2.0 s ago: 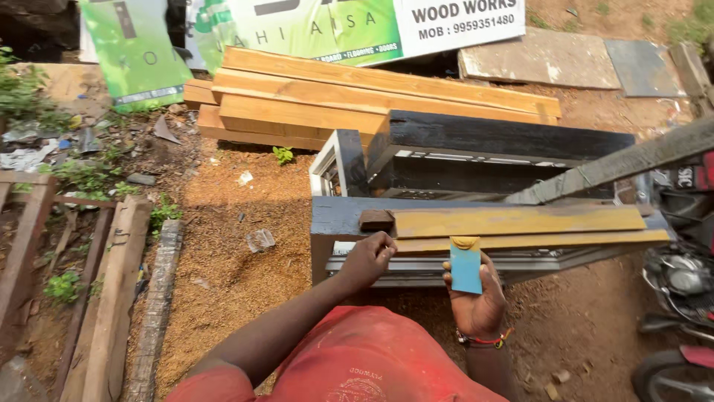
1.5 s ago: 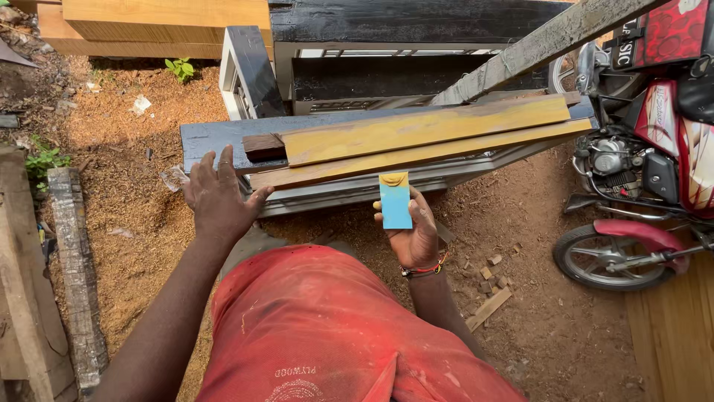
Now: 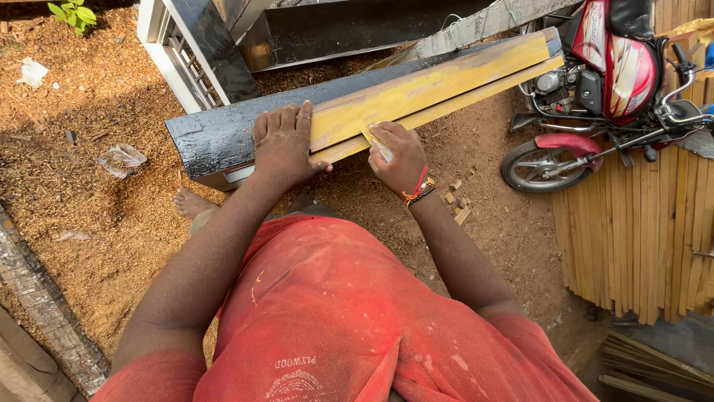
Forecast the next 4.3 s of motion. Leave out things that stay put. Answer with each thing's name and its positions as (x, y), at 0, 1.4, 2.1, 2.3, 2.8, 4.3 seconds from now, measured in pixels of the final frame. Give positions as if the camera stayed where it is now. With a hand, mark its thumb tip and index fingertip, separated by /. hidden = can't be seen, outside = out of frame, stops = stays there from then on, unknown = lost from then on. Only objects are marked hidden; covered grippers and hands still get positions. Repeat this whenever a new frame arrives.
long wooden frame piece: (415, 98) (415, 98) (469, 89) (465, 92) (430, 103) (453, 103)
blue putty scraper: (377, 142) (376, 194) (427, 270) (424, 259) (417, 230) (398, 233)
left hand: (330, 171)/(304, 102) (329, 162)/(313, 83) (433, 142)/(432, 69) (428, 140)/(424, 70) (355, 159)/(345, 97) (314, 124)/(346, 98)
right hand: (374, 149)/(374, 127) (383, 196)/(379, 194) (428, 264)/(427, 273) (419, 273)/(420, 269) (416, 236)/(413, 234) (402, 230)/(397, 229)

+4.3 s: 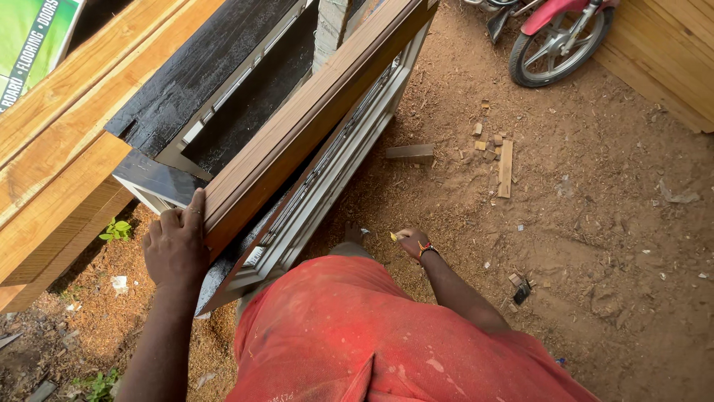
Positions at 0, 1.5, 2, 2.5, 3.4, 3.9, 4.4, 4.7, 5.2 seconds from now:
long wooden frame piece: (312, 117) (324, 122) (322, 122) (320, 127) (321, 125) (322, 142) (322, 150) (317, 159) (310, 157)
blue putty scraper: (395, 237) hidden (401, 215) (399, 221) (406, 241) (404, 233) (411, 226) stops
left hand: (197, 224)/(203, 190) (239, 247)/(208, 223) (236, 251)/(206, 228) (281, 217)/(235, 175) (289, 205)/(256, 187) (307, 212)/(280, 186) (298, 204)/(285, 184) (296, 204)/(291, 191) (297, 215)/(267, 193)
right hand: (395, 232)/(393, 233) (398, 213)/(396, 215) (399, 210)/(397, 213) (398, 218)/(396, 217) (406, 237)/(404, 243) (404, 230)/(400, 231) (413, 224)/(409, 223) (417, 224)/(414, 223) (412, 227)/(410, 225)

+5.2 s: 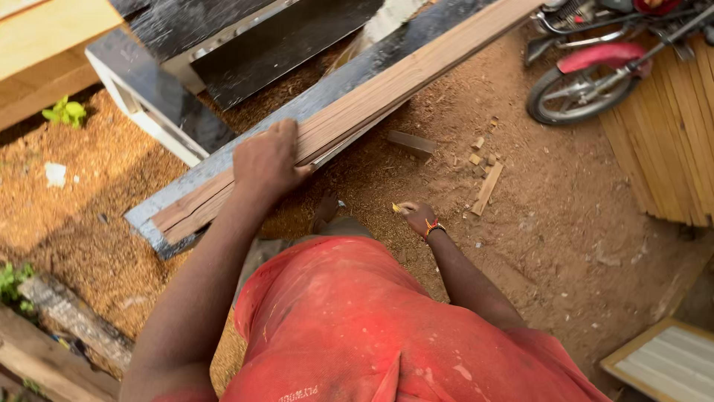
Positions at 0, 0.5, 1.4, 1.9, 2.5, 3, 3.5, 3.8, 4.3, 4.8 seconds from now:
long wooden frame piece: (351, 114) (358, 94) (383, 73) (376, 72) (355, 75) (363, 69) (359, 109) (355, 116) (365, 115) (354, 110)
blue putty scraper: (398, 209) (405, 213) hidden hidden hidden (431, 155) (438, 250) (414, 228) (415, 232) (414, 234)
left hand: (312, 170)/(286, 137) (305, 164)/(277, 123) (216, 166)/(201, 195) (209, 157)/(203, 183) (216, 154)/(204, 184) (222, 158)/(188, 157) (262, 204)/(225, 201) (267, 214)/(231, 213) (271, 217)/(237, 210) (263, 218)/(225, 214)
right hand: (399, 209)/(397, 206) (407, 213)/(403, 212) (380, 128)/(384, 125) (389, 111)/(390, 109) (382, 106)/(388, 104) (428, 149)/(433, 154) (429, 240)/(435, 249) (410, 219)/(412, 225) (410, 231)/(415, 228) (410, 225)/(415, 233)

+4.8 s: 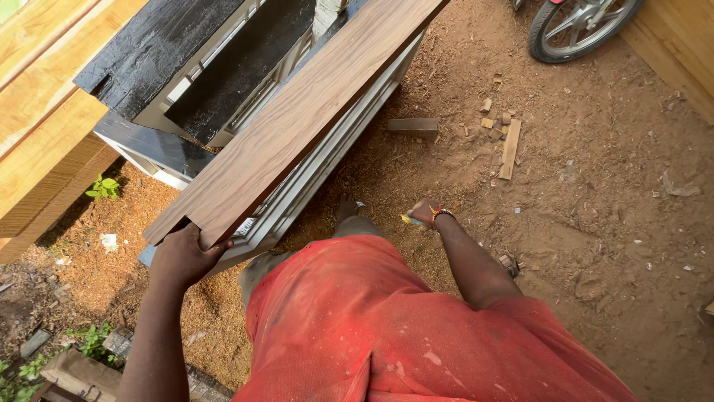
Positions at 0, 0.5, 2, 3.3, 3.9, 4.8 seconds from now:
long wooden frame piece: (296, 117) (305, 117) (295, 115) (264, 117) (273, 108) (270, 115)
blue putty scraper: (413, 221) (415, 214) (363, 201) (235, 209) (250, 178) hidden
left hand: (232, 245)/(197, 249) (219, 246)/(219, 260) (170, 234)/(226, 228) (199, 225)/(223, 235) (192, 227)/(223, 230) (172, 227)/(218, 230)
right hand: (406, 213)/(415, 219) (408, 205)/(412, 214) (373, 193)/(358, 187) (238, 219)/(228, 199) (255, 189)/(243, 170) (243, 207)/(231, 203)

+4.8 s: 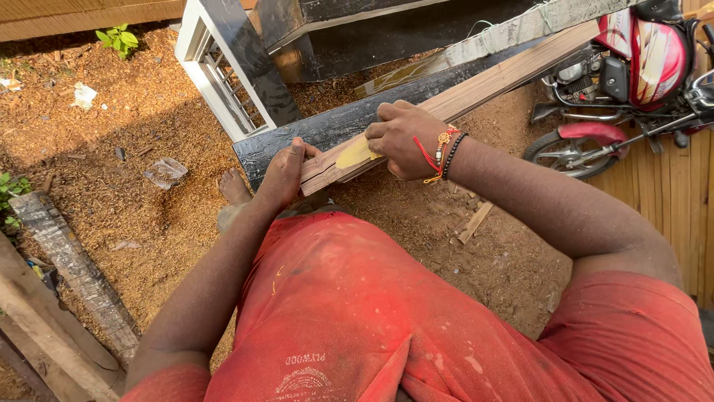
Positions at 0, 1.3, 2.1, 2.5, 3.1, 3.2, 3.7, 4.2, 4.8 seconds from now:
long wooden frame piece: (457, 103) (447, 99) (462, 110) (469, 118) (495, 105) (495, 112) (495, 113) (497, 115) (507, 119)
blue putty scraper: hidden (424, 127) (456, 122) (478, 129) (518, 102) (522, 106) (533, 92) (544, 93) (571, 66)
left hand: (298, 138)/(320, 163) (305, 139)/(321, 162) (373, 184)/(353, 138) (391, 199)/(373, 152) (406, 201)/(388, 156) (409, 201)/(391, 155) (407, 206)/(388, 162) (406, 201)/(390, 155) (422, 198)/(413, 150)
right hand: (394, 160)/(380, 150) (424, 148)/(424, 127) (454, 132)/(451, 116) (478, 134)/(477, 118) (518, 113)/(515, 95) (521, 109)/(518, 93) (533, 96)/(529, 82) (550, 97)/(544, 89) (578, 75)/(575, 66)

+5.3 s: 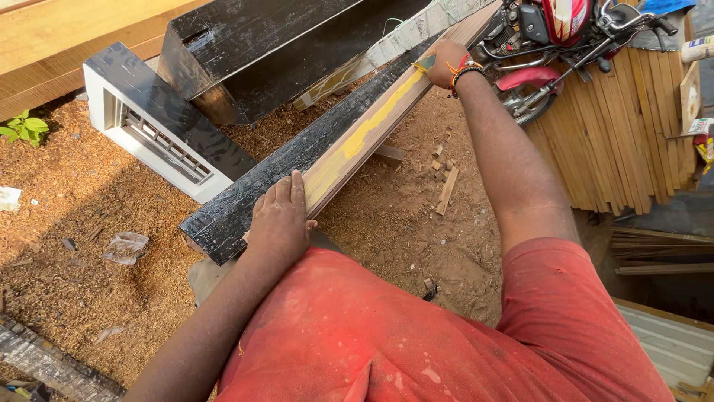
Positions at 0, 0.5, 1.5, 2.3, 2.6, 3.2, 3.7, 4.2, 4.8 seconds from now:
long wooden frame piece: (379, 119) (363, 137) (355, 144) (376, 137) (399, 127) (399, 138) (356, 174) (321, 188) (327, 184)
blue putty scraper: (424, 64) (398, 97) (361, 156) (385, 202) (432, 178) (498, 134) (463, 116) (415, 119) (435, 101)
left hand: (314, 224)/(293, 171) (299, 208)/(294, 172) (296, 195)/(294, 173) (323, 226)/(289, 179) (386, 185)/(350, 142) (397, 172)/(383, 138) (360, 204)/(342, 168) (369, 156)/(365, 115) (368, 151)/(365, 113)
right hand: (433, 72)/(435, 65) (411, 104)/(400, 98) (373, 159)/(364, 156) (389, 207)/(376, 192) (438, 183)/(422, 168) (506, 140)/(487, 121) (464, 119)/(455, 106) (430, 130)/(412, 111) (443, 106)/(430, 91)

